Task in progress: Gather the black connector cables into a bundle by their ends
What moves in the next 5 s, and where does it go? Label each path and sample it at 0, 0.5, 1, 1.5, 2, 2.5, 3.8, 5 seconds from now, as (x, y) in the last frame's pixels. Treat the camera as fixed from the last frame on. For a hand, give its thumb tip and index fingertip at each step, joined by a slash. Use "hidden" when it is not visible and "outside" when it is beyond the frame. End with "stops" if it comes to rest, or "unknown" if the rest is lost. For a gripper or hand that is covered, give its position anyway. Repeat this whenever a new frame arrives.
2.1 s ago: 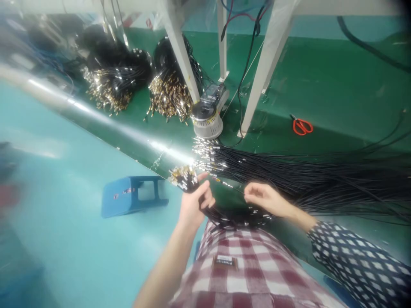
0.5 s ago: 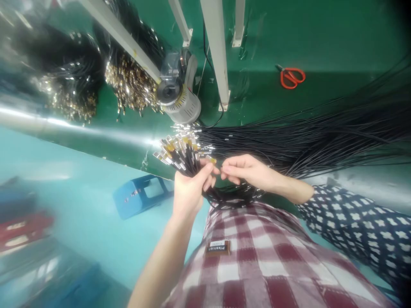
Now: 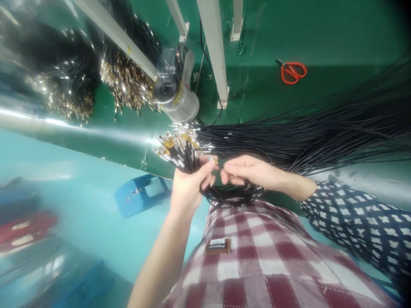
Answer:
bundle of black connector cables: (187, 160) (187, 161) (187, 161) (191, 161) (187, 164) (186, 167) (180, 178) (186, 188)
black cable with metal connector: (220, 166) (219, 168) (225, 165) (225, 167) (220, 168) (225, 172) (216, 177) (219, 182)
left hand: (216, 163)/(215, 159) (215, 163)/(210, 165) (215, 163)/(214, 162) (219, 164)/(219, 163) (217, 168)/(215, 167) (215, 168)/(212, 170) (210, 176)/(208, 182) (215, 183)/(214, 189)
right hand: (222, 166)/(226, 185) (216, 168)/(221, 176) (223, 165)/(232, 177) (223, 168)/(230, 177) (216, 172)/(227, 182) (222, 164)/(221, 181) (217, 181)/(217, 185) (220, 182)/(223, 191)

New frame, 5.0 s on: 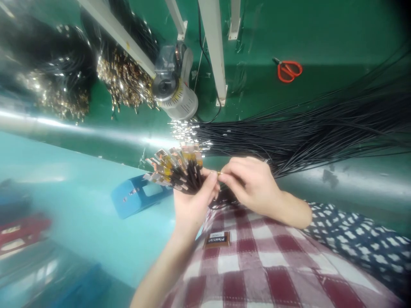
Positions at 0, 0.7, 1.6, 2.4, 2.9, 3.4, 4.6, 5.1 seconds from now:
bundle of black connector cables: (187, 180) (190, 180) (190, 181) (193, 176) (195, 174) (197, 171) (196, 165) (199, 164)
black cable with metal connector: (220, 174) (223, 179) (224, 178) (224, 176) (223, 174) (223, 173) (224, 166) (225, 165)
left hand: (215, 174)/(214, 181) (220, 183)/(221, 172) (216, 177)/(217, 185) (219, 175)/(219, 185) (219, 170)/(218, 183) (221, 168)/(219, 183) (219, 162)/(219, 162) (226, 164)/(223, 170)
right hand: (220, 173)/(224, 183) (223, 180)/(229, 189) (225, 178)/(230, 187) (223, 178)/(234, 188) (224, 176)/(228, 188) (224, 175)/(225, 188) stops

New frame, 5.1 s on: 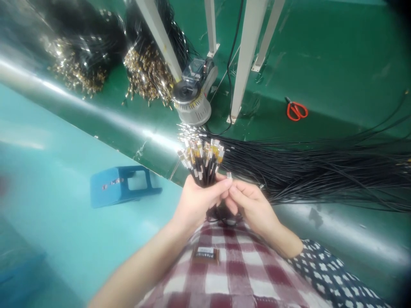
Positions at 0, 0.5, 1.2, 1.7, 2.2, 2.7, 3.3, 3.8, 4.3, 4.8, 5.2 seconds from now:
bundle of black connector cables: (205, 173) (208, 173) (208, 168) (206, 167) (190, 163) (200, 164) (164, 176) (155, 195) (155, 197) (168, 183) (183, 173)
black cable with metal connector: (229, 181) (233, 182) (231, 178) (231, 173) (216, 173) hidden hidden hidden hidden hidden hidden
black cable with metal connector: hidden hidden hidden hidden hidden hidden hidden hidden (200, 171) (210, 176) (210, 178)
left hand: (232, 180)/(226, 185) (235, 184)/(229, 186) (235, 178)/(229, 182) (233, 174)/(228, 175) (213, 169)/(214, 165) (221, 167)/(219, 178) (183, 172)/(165, 196) (172, 185)/(166, 206) (173, 189)/(167, 209) (193, 185)/(193, 174) (210, 179)/(208, 178)
right hand: (229, 186)/(224, 201) (233, 189)/(227, 201) (232, 185)/(230, 202) (229, 178)/(228, 194) (225, 178)/(224, 189) (242, 190)/(245, 186) (281, 197)/(275, 183) (231, 176)/(228, 171) (212, 172)/(214, 170) (223, 184)/(225, 186) (216, 189)/(216, 183)

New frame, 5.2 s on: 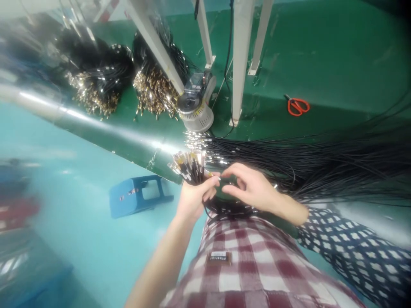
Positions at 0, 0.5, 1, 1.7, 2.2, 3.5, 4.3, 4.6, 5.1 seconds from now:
black cable with metal connector: (218, 178) (216, 176) (215, 176) (217, 178) (218, 180) (223, 187) (218, 183) stops
right hand: (225, 188)/(225, 183) (221, 182)/(219, 183) (218, 179)/(217, 184) (220, 181)/(221, 186) (220, 182)/(222, 185) (220, 186)/(219, 189) (219, 185)/(217, 195) (215, 184)/(218, 199) (213, 184)/(218, 199)

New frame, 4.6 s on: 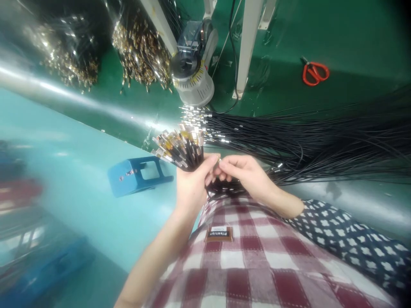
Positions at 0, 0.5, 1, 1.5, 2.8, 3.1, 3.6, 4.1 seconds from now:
bundle of black connector cables: (188, 158) (190, 160) (185, 159) (192, 162) (196, 152) (198, 153) (185, 152) (194, 151)
black cable with metal connector: (220, 162) (219, 160) (218, 161) (222, 162) (224, 159) (225, 159) (216, 158) (209, 144)
left hand: (218, 157)/(216, 160) (217, 157)/(215, 162) (212, 155)/(214, 157) (217, 160)/(214, 168) (224, 152)/(222, 158) (225, 153)/(222, 161) (212, 150)/(211, 155) (219, 150)/(221, 145)
right hand: (217, 163)/(219, 179) (215, 162)/(221, 179) (220, 162)/(221, 179) (226, 165)/(225, 175) (225, 161)/(225, 177) (225, 162)/(226, 177) (227, 166)/(224, 175) (216, 153)/(214, 166)

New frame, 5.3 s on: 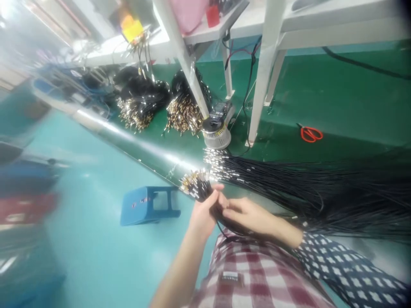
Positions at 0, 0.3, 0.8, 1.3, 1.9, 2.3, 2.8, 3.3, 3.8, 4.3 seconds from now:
bundle of black connector cables: (203, 192) (202, 193) (197, 193) (209, 182) (212, 182) (212, 183) (215, 183) (214, 185) (192, 193) (194, 197)
black cable with metal connector: hidden hidden (235, 183) (242, 189) (237, 190) (234, 180) (225, 178) hidden hidden hidden
left hand: (218, 190)/(221, 188) (215, 191)/(218, 188) (209, 188)/(205, 204) (228, 185)/(227, 178) (233, 182)/(227, 187) (233, 183)/(231, 183) (230, 183)/(233, 181) (228, 183)/(232, 183) (217, 190)/(208, 209) (209, 192)/(203, 209)
right hand: (224, 214)/(220, 215) (219, 224)/(216, 208) (248, 188)/(248, 187) (262, 202)/(266, 205) (253, 209)/(252, 211) (236, 189)/(237, 201) (226, 182)/(229, 197) (236, 194)/(236, 204) (281, 212)/(293, 227) (236, 189)/(237, 190)

